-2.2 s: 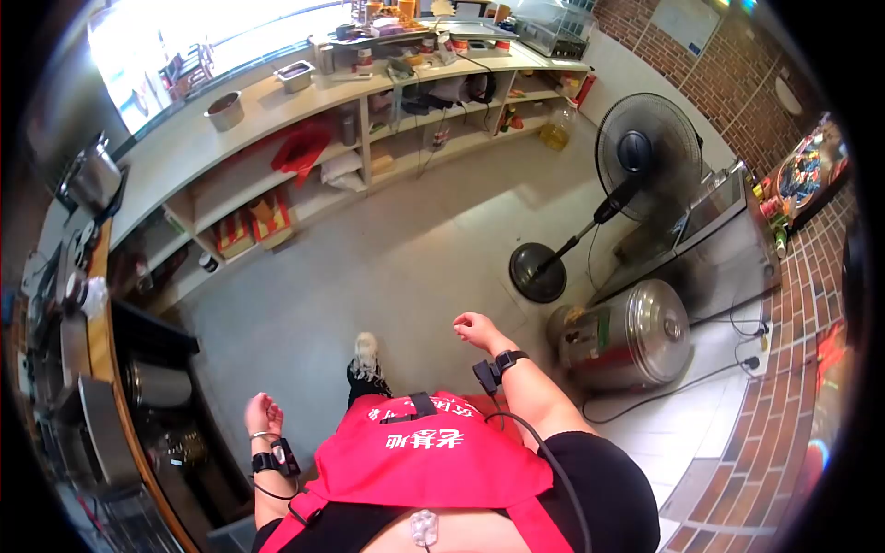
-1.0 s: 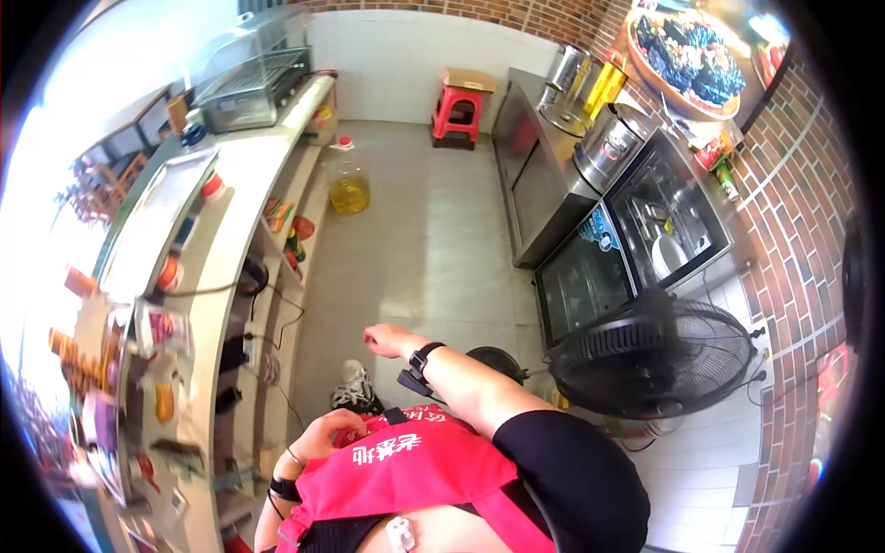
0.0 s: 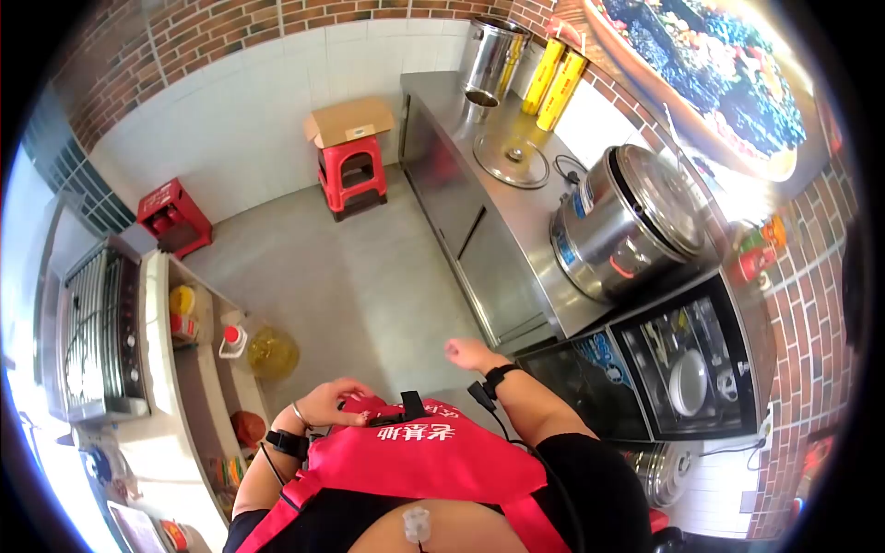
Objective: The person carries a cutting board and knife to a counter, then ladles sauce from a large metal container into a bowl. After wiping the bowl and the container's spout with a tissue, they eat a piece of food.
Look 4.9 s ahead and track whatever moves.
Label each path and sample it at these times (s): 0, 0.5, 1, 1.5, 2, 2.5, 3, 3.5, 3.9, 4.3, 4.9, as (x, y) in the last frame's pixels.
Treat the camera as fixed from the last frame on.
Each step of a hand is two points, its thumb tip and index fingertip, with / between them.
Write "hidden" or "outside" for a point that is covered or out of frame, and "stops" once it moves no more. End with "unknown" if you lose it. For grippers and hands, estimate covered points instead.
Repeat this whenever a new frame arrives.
large stainless steel sauce container: (492, 58) (492, 58) (492, 58) (492, 58) (500, 54) (500, 51) (499, 55) (489, 42) (478, 44) (467, 59) (460, 62)
left hand: (364, 416)/(368, 393) (272, 139)/(272, 143) (340, 71)/(342, 74) (386, 61)/(386, 63) (466, 43)/(469, 52) (468, 36)/(473, 40) (466, 38)/(473, 42) (468, 8)/(478, 13) (459, 7)/(468, 12) (436, 20)/(443, 23) (426, 25)/(432, 27)
right hand: (450, 353)/(449, 348) (457, 235)/(461, 235) (495, 92)/(495, 94) (495, 44)/(498, 45) (519, 57)/(520, 68) (518, 59)/(518, 59) (517, 63)/(518, 61) (499, 65)/(498, 65) (486, 67)/(485, 70) (495, 109)/(499, 115) (490, 109)/(491, 111)

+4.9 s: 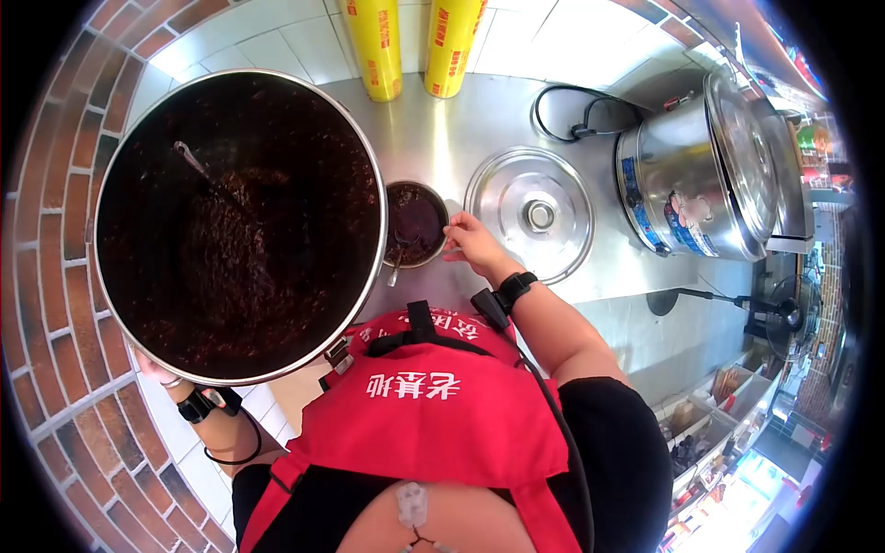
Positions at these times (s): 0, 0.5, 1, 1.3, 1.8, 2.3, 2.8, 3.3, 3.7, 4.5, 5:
large stainless steel sauce container: (241, 228) (261, 224) (285, 224) (284, 230) (294, 228) (295, 230) (295, 231) (300, 235) (291, 240) (270, 244) (292, 227)
small metal sauce bowl: (412, 224) (442, 195) (435, 184) stops
long-handled metal ladle: (210, 181) (210, 181) (210, 181) (246, 170) hidden hidden hidden (288, 219) (268, 217) (256, 228) (329, 213)
left hand: (147, 340)/(144, 315) (143, 327)/(138, 286) (155, 306)/(147, 232) (151, 302)/(150, 231) (157, 295)/(158, 223) (158, 303)/(160, 228) (167, 298)/(161, 224) (159, 301)/(169, 229) (155, 326)/(154, 250) (154, 332)/(146, 260) (165, 298)/(165, 229)
right hand: (445, 226)/(448, 223) (481, 187)/(482, 184) (319, 152)/(295, 142) (267, 172)/(271, 164) (307, 235)/(300, 230) (304, 261)/(315, 244) (292, 233)/(290, 220) (277, 222)/(274, 225) (256, 227)/(251, 239) (237, 241)/(232, 259) (315, 210)/(305, 227)

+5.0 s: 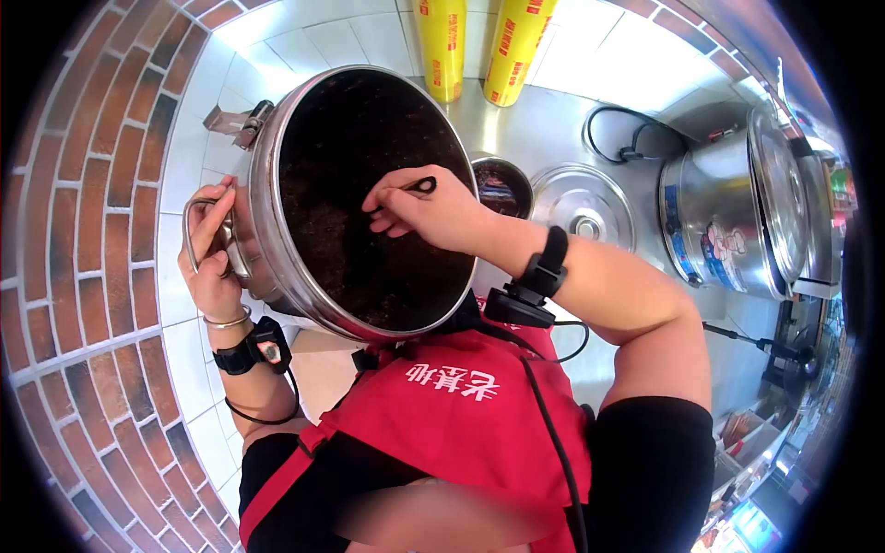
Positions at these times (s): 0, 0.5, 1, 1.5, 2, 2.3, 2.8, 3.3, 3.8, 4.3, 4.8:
large stainless steel sauce container: (354, 205) (374, 203) (382, 204) (377, 200) (362, 197) (364, 196) (366, 198) (370, 203) (374, 207) (367, 219) (355, 219)
long-handled metal ladle: (394, 196) (471, 204) (491, 205) (495, 209) (485, 207) (526, 209) (513, 213) (532, 218) (493, 205) (394, 216) (335, 225)
left hand: (220, 250)/(230, 185) (243, 232)/(261, 170) (248, 223)/(272, 165) (249, 207)/(277, 154) (241, 199)/(272, 153) stops
right hand: (384, 189)/(370, 205) (500, 185)/(480, 194) (535, 195)/(512, 202) (540, 204)/(517, 209) (550, 210)/(523, 214) (592, 224)/(567, 220) (529, 273)/(519, 256) (546, 265)/(540, 253) (549, 223)/(522, 219) (347, 241)/(345, 233) (329, 229)/(323, 236)

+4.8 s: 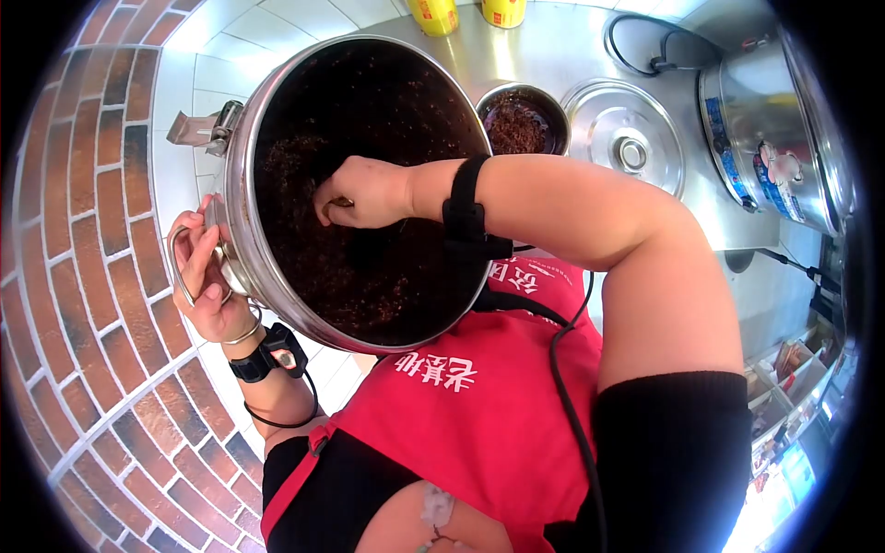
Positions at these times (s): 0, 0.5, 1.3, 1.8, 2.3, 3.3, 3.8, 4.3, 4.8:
large stainless steel sauce container: (354, 195) (349, 195) (369, 174) (376, 166) (367, 165) (371, 175) (380, 180) (386, 176) (390, 171)
long-handled metal ladle: (337, 203) (347, 174) (430, 171) (537, 143) (585, 134) (567, 143) (565, 151) (558, 156) (580, 161)
left hand: (209, 280)/(213, 223) (208, 284)/(214, 223) (216, 243)/(230, 176) (225, 226)/(241, 160) (227, 219)/(249, 156) (221, 239)/(241, 174) (227, 244)/(242, 176) (233, 238)/(250, 168) (234, 236)/(250, 164)
right hand: (333, 209)/(329, 218) (333, 184)/(327, 201) (456, 150)/(443, 170) (606, 146)/(581, 154) (627, 175)/(612, 171) (598, 229)/(588, 215) (600, 242)/(592, 230) (595, 263)/(589, 247) (610, 259)/(603, 239)

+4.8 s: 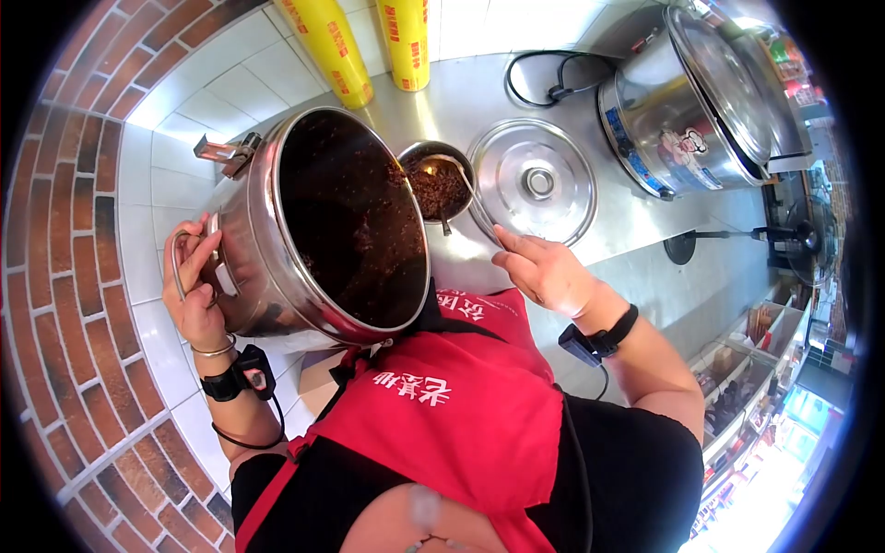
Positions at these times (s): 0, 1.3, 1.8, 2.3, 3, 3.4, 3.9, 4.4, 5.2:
large stainless steel sauce container: (318, 228) (321, 216) (322, 227) (315, 244) (303, 250) (302, 253) (308, 249) (317, 235) (321, 225)
long-handled metal ladle: (472, 195) (477, 190) (376, 198) (330, 225) (287, 252) (296, 247) (332, 239) (408, 202) (455, 188)
left hand: (202, 286)/(212, 228) (207, 271)/(218, 216) (205, 294)/(213, 244) (202, 319)/(205, 270) (201, 331)/(202, 283) (200, 333)/(201, 284) (197, 326)/(199, 272) (202, 306)/(210, 258) (209, 291)/(218, 237)
right hand: (515, 269)/(504, 254) (540, 258)/(529, 245) (427, 235)/(415, 230) (304, 267)/(305, 266) (282, 260)/(281, 272) (282, 259)/(280, 272) (338, 227)/(334, 241) (452, 187)/(438, 196) (496, 234)/(481, 228)

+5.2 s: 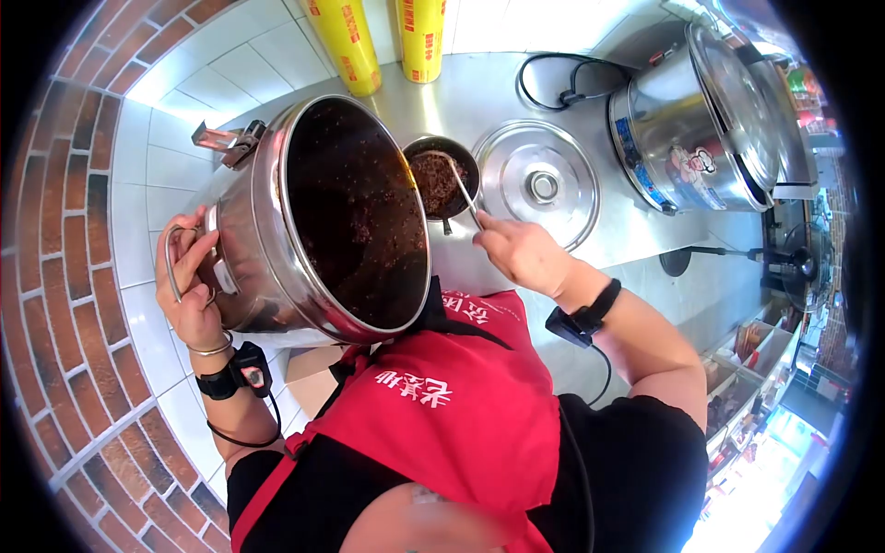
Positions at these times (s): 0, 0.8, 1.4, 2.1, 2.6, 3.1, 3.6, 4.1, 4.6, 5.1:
large stainless steel sauce container: (321, 220) (322, 223) (323, 225) (323, 235) (314, 233) stops
long-handled metal ladle: (462, 189) (468, 193) (506, 185) (374, 233) (300, 265) (314, 260) (280, 253) (291, 240) (305, 225) (350, 213)
right hand: (500, 239)/(485, 233) (509, 274)/(500, 260) (562, 224)/(547, 221) (305, 276)/(302, 277) (297, 271)/(294, 281) (302, 267)/(302, 275) (270, 264)/(271, 265) (273, 255)/(273, 267) (295, 230)/(292, 248) (366, 189)/(359, 207)

